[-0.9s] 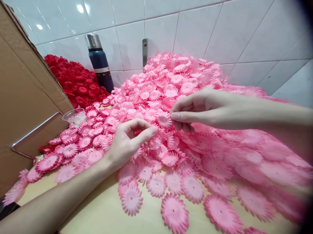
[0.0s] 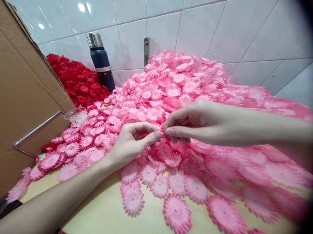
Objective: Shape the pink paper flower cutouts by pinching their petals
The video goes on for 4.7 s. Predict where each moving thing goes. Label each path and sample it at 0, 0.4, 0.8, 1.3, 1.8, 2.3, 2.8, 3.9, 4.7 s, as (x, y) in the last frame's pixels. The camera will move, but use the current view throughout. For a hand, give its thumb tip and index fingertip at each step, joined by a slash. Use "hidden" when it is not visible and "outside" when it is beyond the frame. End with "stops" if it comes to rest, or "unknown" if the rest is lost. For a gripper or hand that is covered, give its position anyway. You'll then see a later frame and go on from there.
pink paper flower cutout stack: (163, 131) (162, 131) (176, 116) (164, 127) (162, 132) (161, 131) (161, 133) (161, 133) (166, 132)
left hand: (165, 135)/(163, 136) (165, 136)/(162, 136) (161, 130)/(158, 134) (164, 132)/(159, 138) (168, 138)/(164, 141) (167, 144)/(165, 140) (166, 142)/(163, 144) (168, 146)/(164, 144) (168, 142)/(165, 141)
right hand: (167, 139)/(176, 144) (168, 140)/(178, 142) (181, 111)/(188, 119) (172, 132)/(180, 136) (165, 136)/(174, 142) (163, 135)/(173, 143) (164, 138)/(176, 144) (165, 141)/(175, 144) (172, 139)/(182, 139)

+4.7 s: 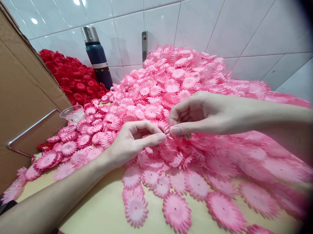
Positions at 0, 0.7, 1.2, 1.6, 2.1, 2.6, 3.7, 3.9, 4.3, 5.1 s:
pink paper flower cutout stack: (165, 130) (166, 120) (162, 131) (162, 131) (165, 130) (165, 131) (165, 131) (165, 132) (164, 131) (164, 134)
right hand: (171, 137)/(182, 137) (172, 125)/(184, 130) (165, 140)/(177, 144) (167, 139)/(178, 142) (168, 137)/(180, 140) (168, 139)/(181, 141) (171, 131)/(177, 140) (170, 133)/(176, 139) (169, 133)/(175, 140) (169, 137)/(175, 142)

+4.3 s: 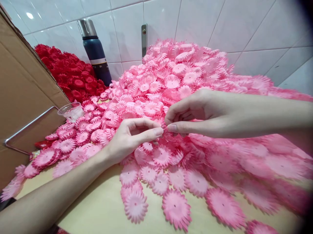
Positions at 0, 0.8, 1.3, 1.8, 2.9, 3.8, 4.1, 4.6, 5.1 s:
pink paper flower cutout stack: (164, 127) (164, 130) (165, 127) (163, 127) (189, 113) (164, 131) (164, 133) stops
left hand: (164, 133)/(163, 133) (163, 135)/(162, 135) (163, 135)/(161, 133) (164, 133)/(162, 134) (161, 134)/(157, 140) (166, 132)/(160, 140) (166, 134)/(161, 139) (168, 138)/(164, 142) (167, 140)/(164, 143)
right hand: (169, 129)/(174, 136) (169, 133)/(174, 138) (170, 130)/(183, 137) (168, 131)/(184, 132) (193, 109)/(199, 111) (166, 134)/(174, 138) (169, 136)/(172, 138) (170, 137)/(174, 138) (171, 143)/(175, 140)

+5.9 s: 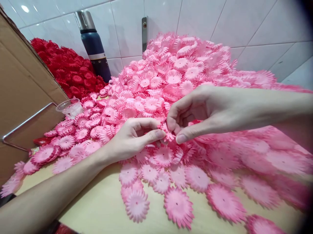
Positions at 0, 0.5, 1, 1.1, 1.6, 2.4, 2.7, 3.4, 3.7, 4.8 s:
pink paper flower cutout stack: (167, 131) (169, 129) (165, 126) (166, 125) (162, 126) (178, 102) (164, 120) (162, 120) (163, 121) (164, 126)
left hand: (169, 136)/(165, 140) (171, 137)/(162, 139) (170, 137)/(162, 137) (169, 135)/(162, 136) (170, 134)/(162, 137) (164, 123)/(153, 122) (169, 128)/(160, 127) (167, 128)/(164, 129) (167, 130)/(164, 131) (167, 131)/(165, 132)
right hand: (176, 144)/(173, 140) (174, 133)/(176, 133) (169, 131)/(176, 136) (169, 131)/(176, 135) (166, 140)/(178, 136) (179, 108)/(186, 110) (165, 126)/(177, 129) (166, 128)/(177, 131) (165, 128)/(177, 133) (169, 128)/(182, 135)

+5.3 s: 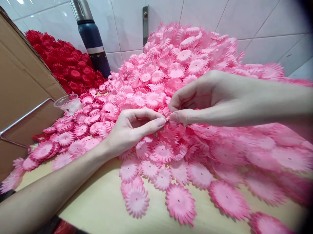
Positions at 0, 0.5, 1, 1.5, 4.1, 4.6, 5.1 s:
pink paper flower cutout stack: (167, 118) (168, 120) (168, 118) (164, 109) hidden hidden hidden
pink paper flower cutout: hidden hidden hidden hidden (163, 122) (161, 118) (158, 114)
left hand: (169, 124)/(169, 125) (169, 128)/(167, 126) (169, 121)/(170, 125) (163, 117)/(163, 119) (167, 120)/(147, 133) (169, 118)/(146, 138) (145, 96)/(149, 124)
right hand: (172, 118)/(187, 126) (172, 121)/(183, 127) (173, 118)/(184, 125) (177, 107)/(172, 98) unknown

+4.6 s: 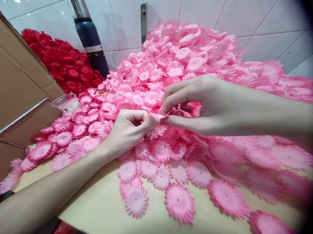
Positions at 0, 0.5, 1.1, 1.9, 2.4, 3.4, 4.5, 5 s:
pink paper flower cutout: hidden hidden hidden hidden (159, 113) (164, 109) (159, 117) (164, 112)
left hand: (168, 117)/(145, 138) (143, 95)/(148, 124) (162, 110)/(141, 134) (156, 108)/(146, 105) (166, 120)/(159, 114) (157, 113)/(158, 107) (167, 127)/(165, 105) (160, 120)/(155, 116)
right hand: (167, 118)/(179, 124) (170, 111)/(175, 121) (163, 128)/(165, 118) (175, 92)/(171, 95) (165, 121)/(156, 108) (160, 116)/(157, 110) (153, 123)/(185, 115) (160, 107)/(180, 102)

